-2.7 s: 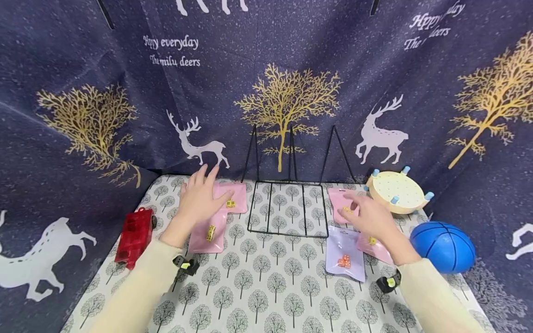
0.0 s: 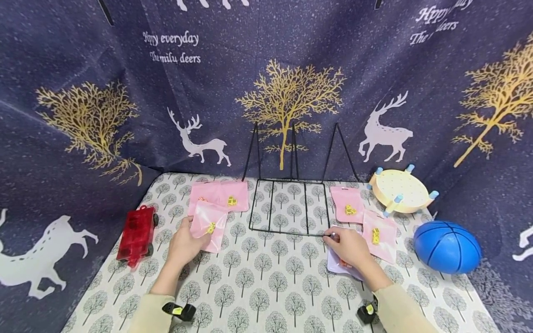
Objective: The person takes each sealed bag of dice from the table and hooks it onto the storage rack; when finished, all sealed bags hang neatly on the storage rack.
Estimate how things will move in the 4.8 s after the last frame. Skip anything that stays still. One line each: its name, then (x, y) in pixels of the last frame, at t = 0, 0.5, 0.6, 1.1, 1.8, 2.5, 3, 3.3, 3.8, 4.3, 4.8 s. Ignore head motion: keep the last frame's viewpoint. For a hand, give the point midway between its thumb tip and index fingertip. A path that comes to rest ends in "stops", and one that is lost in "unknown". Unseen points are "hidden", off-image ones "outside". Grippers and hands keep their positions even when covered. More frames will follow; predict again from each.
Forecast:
pink bag of yellow dice: (209, 225) (211, 220) (212, 217) (222, 212) (235, 210) (242, 203) (245, 195) (247, 186) (251, 166) (254, 152) (254, 150)
left hand: (199, 228) (201, 223) (202, 221) (214, 219) (227, 216) (234, 211) (236, 203) (238, 194) (243, 174) (246, 158) (246, 157)

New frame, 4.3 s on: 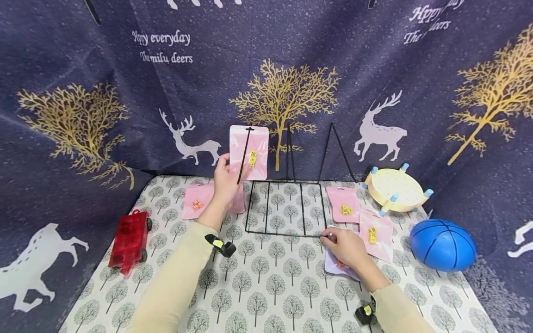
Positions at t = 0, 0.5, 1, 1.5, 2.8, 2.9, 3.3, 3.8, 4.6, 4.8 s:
left hand: (241, 160) (241, 158) (233, 167) (218, 180) (189, 206) (190, 206) (189, 206) (185, 210) (178, 213) (177, 209)

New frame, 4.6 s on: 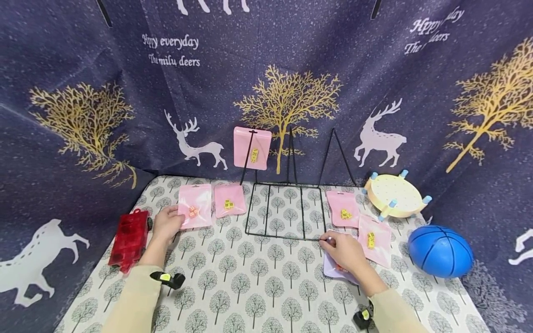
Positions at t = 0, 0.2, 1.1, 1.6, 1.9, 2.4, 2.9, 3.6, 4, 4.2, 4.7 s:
pink bag of orange dice: (195, 205) (195, 202) (209, 197) (223, 204) (233, 210) (238, 207) (240, 204) (244, 192) (247, 175) (249, 168) (252, 156)
left hand: (179, 213) (179, 209) (194, 206) (206, 212) (215, 215) (219, 212) (221, 210) (226, 199) (231, 183) (233, 176) (238, 163)

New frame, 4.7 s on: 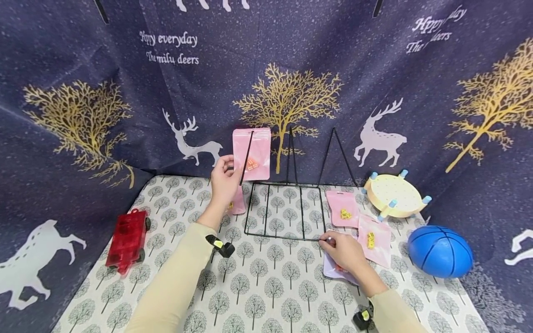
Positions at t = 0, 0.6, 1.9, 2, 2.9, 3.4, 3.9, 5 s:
pink bag of yellow dice: (237, 202) (237, 202) (229, 200) (229, 200) (231, 198) (233, 198) (231, 202) (238, 216)
left hand: (237, 163) (233, 169) (213, 199) (214, 200) (221, 204) (223, 203) (217, 208) (222, 225)

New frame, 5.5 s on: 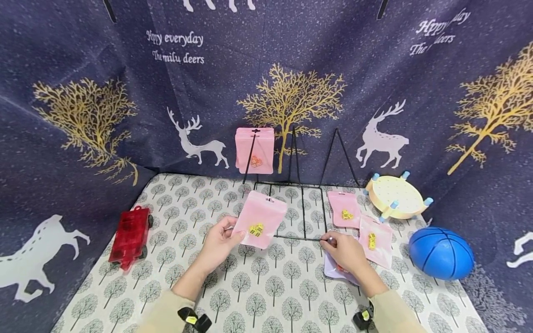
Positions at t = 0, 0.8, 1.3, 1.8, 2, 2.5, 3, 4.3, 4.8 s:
pink bag of yellow dice: (259, 220) (291, 216) (294, 209) (295, 203) (294, 199) (294, 189) (292, 174) (292, 151) (291, 150)
left hand: (242, 230) (271, 225) (276, 219) (278, 216) (278, 213) (280, 202) (279, 188) (280, 165) (278, 168)

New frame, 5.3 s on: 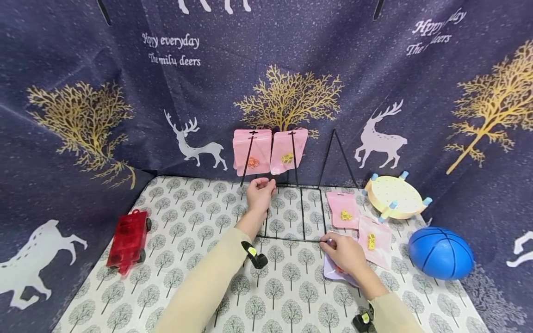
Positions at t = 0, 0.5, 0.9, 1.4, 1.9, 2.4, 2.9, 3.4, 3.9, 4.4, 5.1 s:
lavender bag of orange dice: (335, 267) (335, 267) (335, 267) (345, 260) (345, 257) (343, 256) (338, 259) (338, 262) (348, 260) (355, 250) (350, 228)
left hand: (271, 181) (268, 197) (259, 218) (250, 233) stops
right hand: (319, 244) (337, 242) (358, 254) (355, 262) (349, 260) (349, 259) (349, 263) (349, 270) (361, 271) (369, 261) (363, 243)

